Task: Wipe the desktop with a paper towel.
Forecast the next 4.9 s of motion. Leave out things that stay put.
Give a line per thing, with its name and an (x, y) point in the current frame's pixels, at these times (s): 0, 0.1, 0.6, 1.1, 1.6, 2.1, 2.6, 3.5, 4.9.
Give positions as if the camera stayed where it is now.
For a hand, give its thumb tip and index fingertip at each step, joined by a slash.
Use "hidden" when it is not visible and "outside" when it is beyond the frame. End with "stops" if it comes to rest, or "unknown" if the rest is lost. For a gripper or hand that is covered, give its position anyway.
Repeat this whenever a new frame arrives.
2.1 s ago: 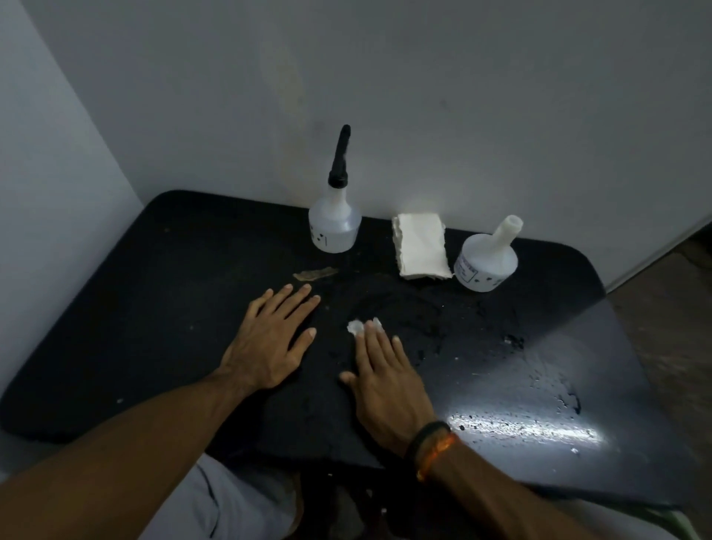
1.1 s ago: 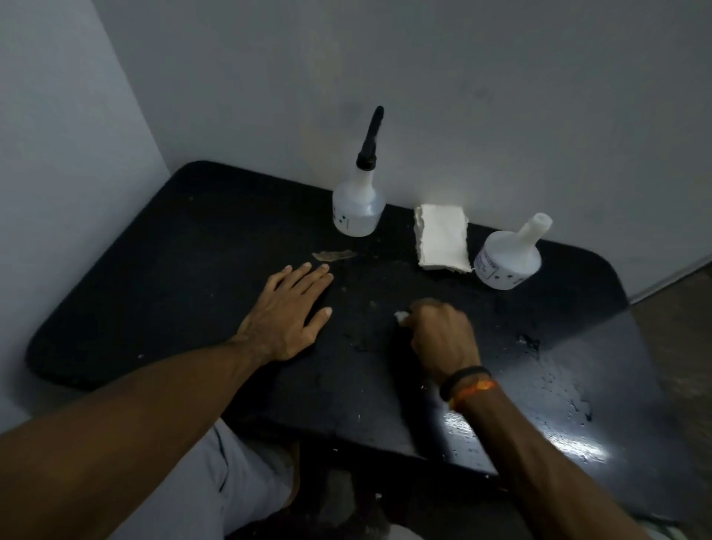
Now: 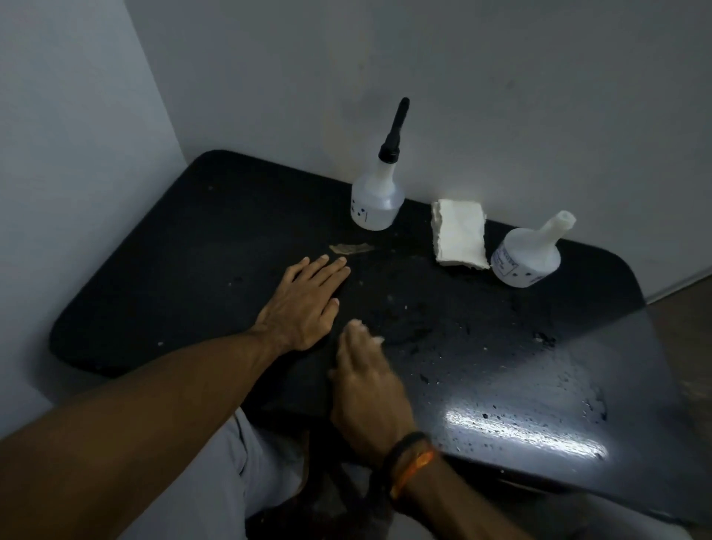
small crumpled paper towel: (365, 333) (361, 361) (390, 322) (441, 309) (439, 381) (364, 306) (468, 360) hidden (564, 378)
left hand: (336, 300)/(346, 265) (336, 300)/(346, 266) (338, 299)/(344, 267) (339, 298)/(345, 264) (337, 299)/(344, 267) (338, 298)/(345, 265) (337, 299)/(343, 268) (338, 301)/(342, 270) (408, 336)/(405, 306)
right hand: (341, 374)/(350, 337) (330, 414)/(347, 377) (352, 351)/(380, 320) (401, 325)/(433, 306) (403, 415)/(436, 382) (335, 339)/(357, 307) (425, 379)/(458, 360) (409, 442)/(402, 407) (496, 372)/(545, 371)

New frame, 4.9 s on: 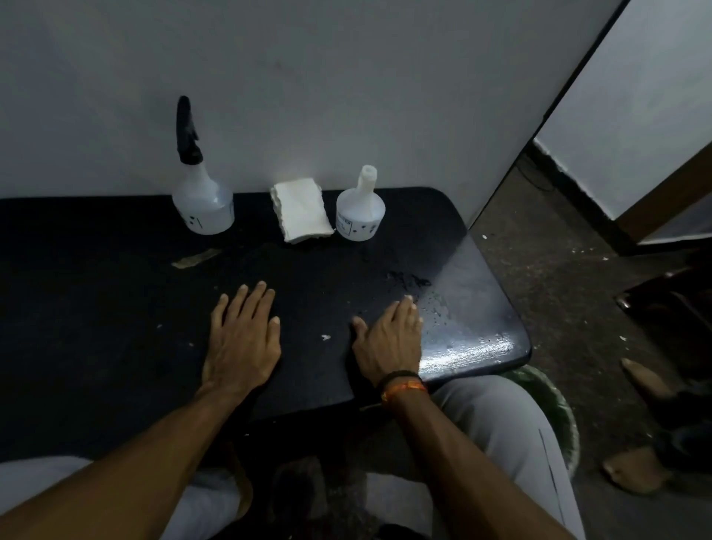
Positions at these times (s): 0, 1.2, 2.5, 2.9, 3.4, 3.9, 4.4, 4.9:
small crumpled paper towel: (409, 299) hidden hidden (354, 336) (353, 337) (348, 346) (313, 357) (381, 303)
right hand: (359, 318)/(398, 300) (390, 297)/(430, 291) (409, 328)/(406, 329) (366, 348)/(359, 352) (363, 340)/(359, 336) (355, 361)/(348, 353) (314, 365)/(309, 360) (385, 300)/(383, 294)

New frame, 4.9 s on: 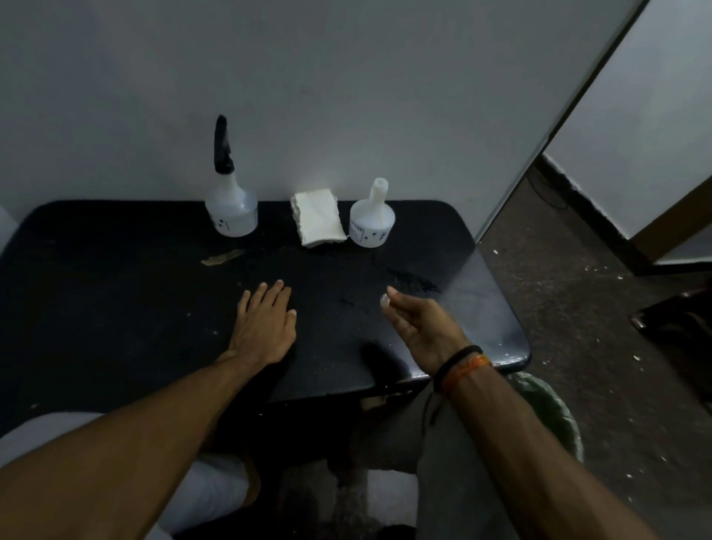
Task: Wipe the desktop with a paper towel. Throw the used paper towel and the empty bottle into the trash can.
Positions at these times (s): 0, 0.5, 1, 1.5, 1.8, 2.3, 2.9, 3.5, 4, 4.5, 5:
small crumpled paper towel: (385, 301) (521, 348) (581, 430) hidden hidden hidden hidden hidden hidden hidden hidden
empty white bottle without nozzle: (372, 220) (372, 220) (372, 220) (372, 220) (372, 220) (372, 220) (389, 225) (613, 344) (587, 429) (553, 429) hidden
left hand: (291, 309)/(286, 285) (465, 314)/(458, 289) (584, 404)/(585, 384) (566, 378)/(574, 358) (489, 317)/(495, 291) (353, 243)/(354, 234) (351, 244)/(351, 226) (564, 343)/(562, 304) (564, 388)/(565, 360) (527, 327)/(536, 296) (375, 255)/(375, 220)
right hand: (389, 297)/(387, 293) (518, 356)/(527, 349) (597, 427)/(588, 427) (602, 396)/(592, 394) (538, 314)/(528, 311) (382, 231)/(398, 220) (390, 210)/(406, 212) (606, 321)/(620, 334) (584, 404)/(590, 423) (583, 306)/(598, 312) (407, 239)/(413, 235)

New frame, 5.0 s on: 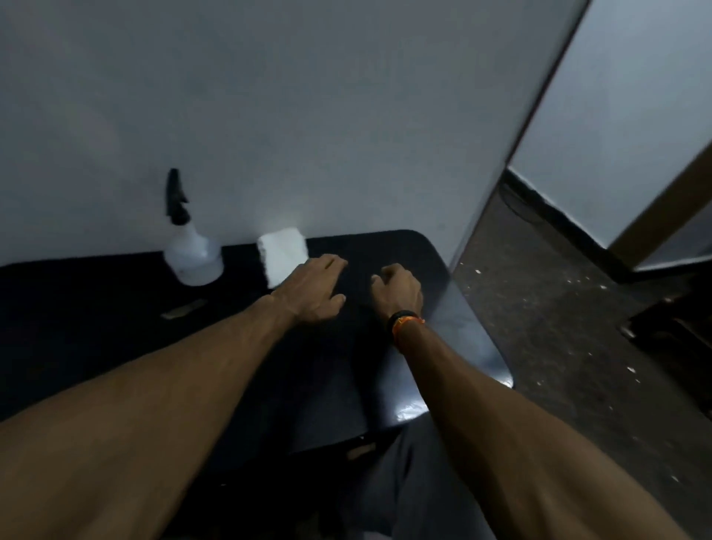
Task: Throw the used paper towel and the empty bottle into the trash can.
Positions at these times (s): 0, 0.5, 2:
spray bottle with black trigger: (191, 251) (205, 249) (217, 246)
left hand: (342, 296)/(341, 259) (231, 263)/(180, 256) (235, 250)/(187, 227)
right hand: (376, 276)/(383, 270) (275, 273)/(280, 259) (268, 276)/(274, 261)

